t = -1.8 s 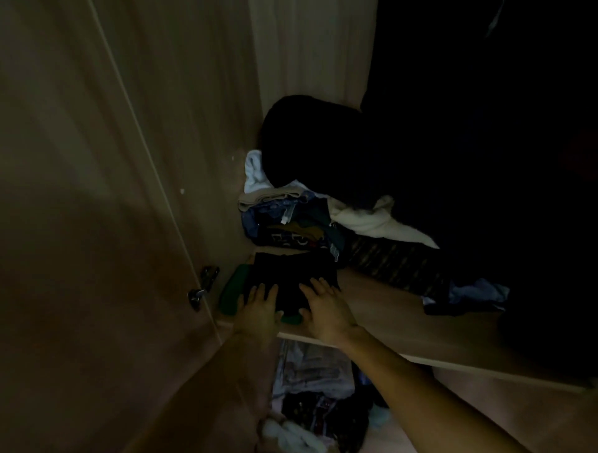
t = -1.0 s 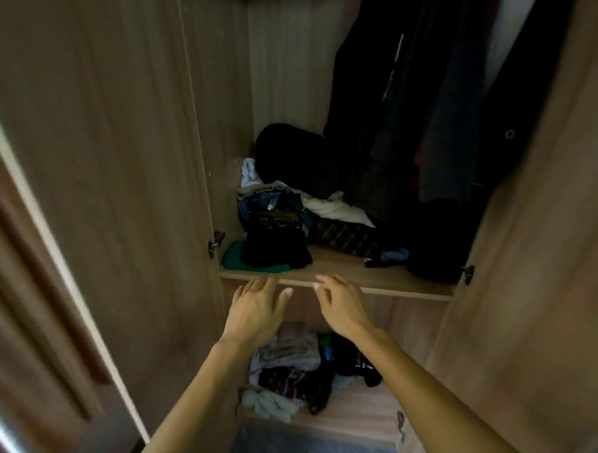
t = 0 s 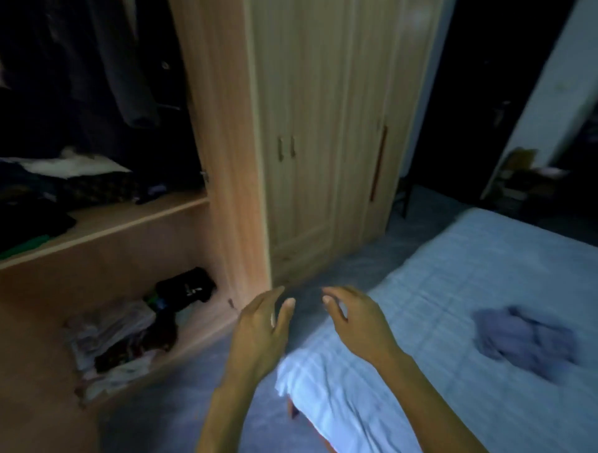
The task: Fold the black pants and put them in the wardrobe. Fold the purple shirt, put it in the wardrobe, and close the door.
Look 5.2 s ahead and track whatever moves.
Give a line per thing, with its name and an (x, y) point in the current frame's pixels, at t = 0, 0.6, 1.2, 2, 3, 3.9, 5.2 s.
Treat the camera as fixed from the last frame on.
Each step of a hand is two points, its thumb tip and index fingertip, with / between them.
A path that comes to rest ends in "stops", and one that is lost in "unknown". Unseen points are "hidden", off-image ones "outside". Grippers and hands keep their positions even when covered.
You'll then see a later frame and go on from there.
purple polo shirt: (525, 340) (525, 340) (525, 340) (525, 340) (522, 344) (564, 315) outside
left hand: (293, 297)/(285, 288) outside outside (550, 350)/(540, 350) (534, 332)/(529, 316) (576, 279)/(594, 276) outside
right hand: (326, 296)/(321, 291) outside outside (558, 358)/(554, 355) (537, 372)/(540, 378) outside/(597, 296) outside

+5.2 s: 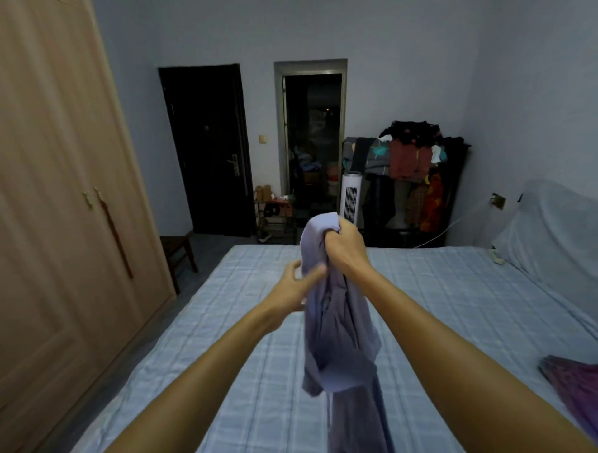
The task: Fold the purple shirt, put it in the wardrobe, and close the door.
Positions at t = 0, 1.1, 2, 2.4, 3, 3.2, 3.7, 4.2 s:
purple polo shirt: (340, 332) (297, 364) (314, 353) (327, 351) (324, 398) (323, 408) (318, 443) outside
left hand: (324, 265)/(317, 262) (245, 225)/(253, 227) (262, 352)/(286, 345) (283, 286)/(286, 280) (249, 282)/(266, 256) (248, 304)/(266, 274) (225, 331)/(238, 331) (142, 336)/(167, 323)
right hand: (331, 234)/(317, 225) (331, 276)/(325, 271) (349, 205)/(341, 219) (388, 203)/(379, 220) (386, 272)/(397, 287) (399, 264)/(394, 285) (414, 268)/(396, 271) (453, 318)/(443, 306)

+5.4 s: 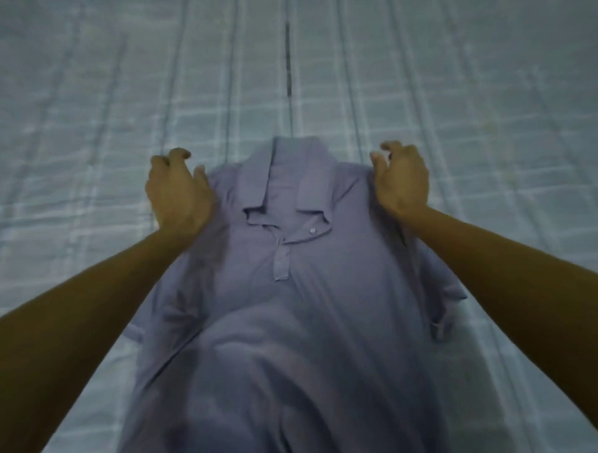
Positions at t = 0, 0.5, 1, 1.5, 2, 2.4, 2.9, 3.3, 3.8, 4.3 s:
purple polo shirt: (290, 318) (296, 328) (262, 357) (262, 362) (252, 359) (259, 345) (264, 362) (267, 392) (265, 410) outside
left hand: (196, 167)/(184, 155) (287, 248)/(273, 212) (297, 309)/(290, 279) (255, 318)/(260, 266) (203, 303)/(215, 285) (155, 258)/(149, 267) (244, 268)/(252, 263) outside outside outside
right hand: (378, 150)/(383, 149) (385, 220)/(399, 218) (272, 207)/(272, 226) (279, 291)/(311, 276) (268, 287)/(282, 308) (256, 324)/(267, 265) (348, 321)/(334, 314) (319, 450)/(320, 421) outside outside

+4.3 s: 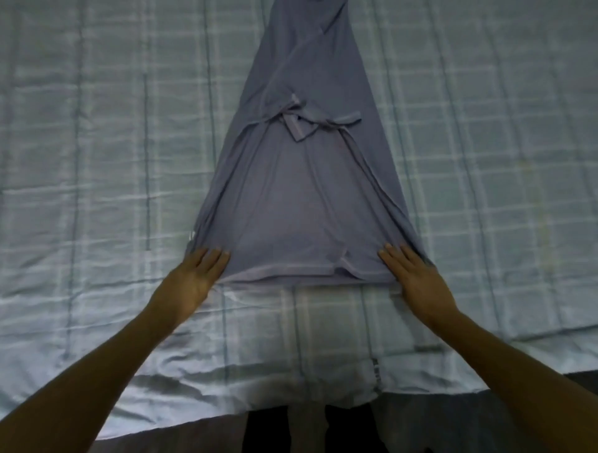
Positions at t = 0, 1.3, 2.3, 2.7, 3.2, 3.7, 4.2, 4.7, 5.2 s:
purple polo shirt: (306, 159) (287, 162) (305, 161) (310, 151) (307, 159) (306, 154) (314, 193) (310, 171) (313, 206)
left hand: (199, 277)/(224, 252) (247, 283)/(250, 281) (294, 304)/(294, 268) (291, 300)/(293, 301) (273, 211)/(259, 171) (292, 259)/(294, 230) (306, 268)/(305, 276) (301, 259)/(297, 225) (306, 258)/(304, 253)
right hand: (409, 277)/(383, 251) (308, 263)/(311, 269) (302, 298)/(302, 264) (322, 289)/(322, 294) (344, 221)/(348, 199) (324, 249)/(312, 230) (337, 277)/(339, 275) (317, 268)/(313, 226) (317, 262)/(317, 250)

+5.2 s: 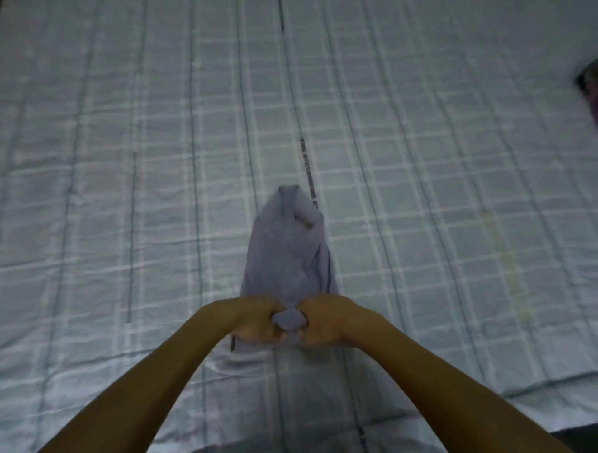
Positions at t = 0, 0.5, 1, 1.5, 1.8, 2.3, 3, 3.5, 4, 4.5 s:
purple polo shirt: (289, 271) (295, 241) (296, 234) (279, 195) (146, 48) hidden hidden hidden hidden hidden
left hand: (283, 325)/(283, 318) (277, 298)/(275, 264) (298, 265)/(289, 235) (251, 235)/(265, 207) (77, 148)/(106, 55) unknown
right hand: (293, 329)/(295, 314) (298, 296)/(299, 261) (302, 265)/(301, 237) (305, 207)/(296, 196) (210, 84)/(158, 9) unknown

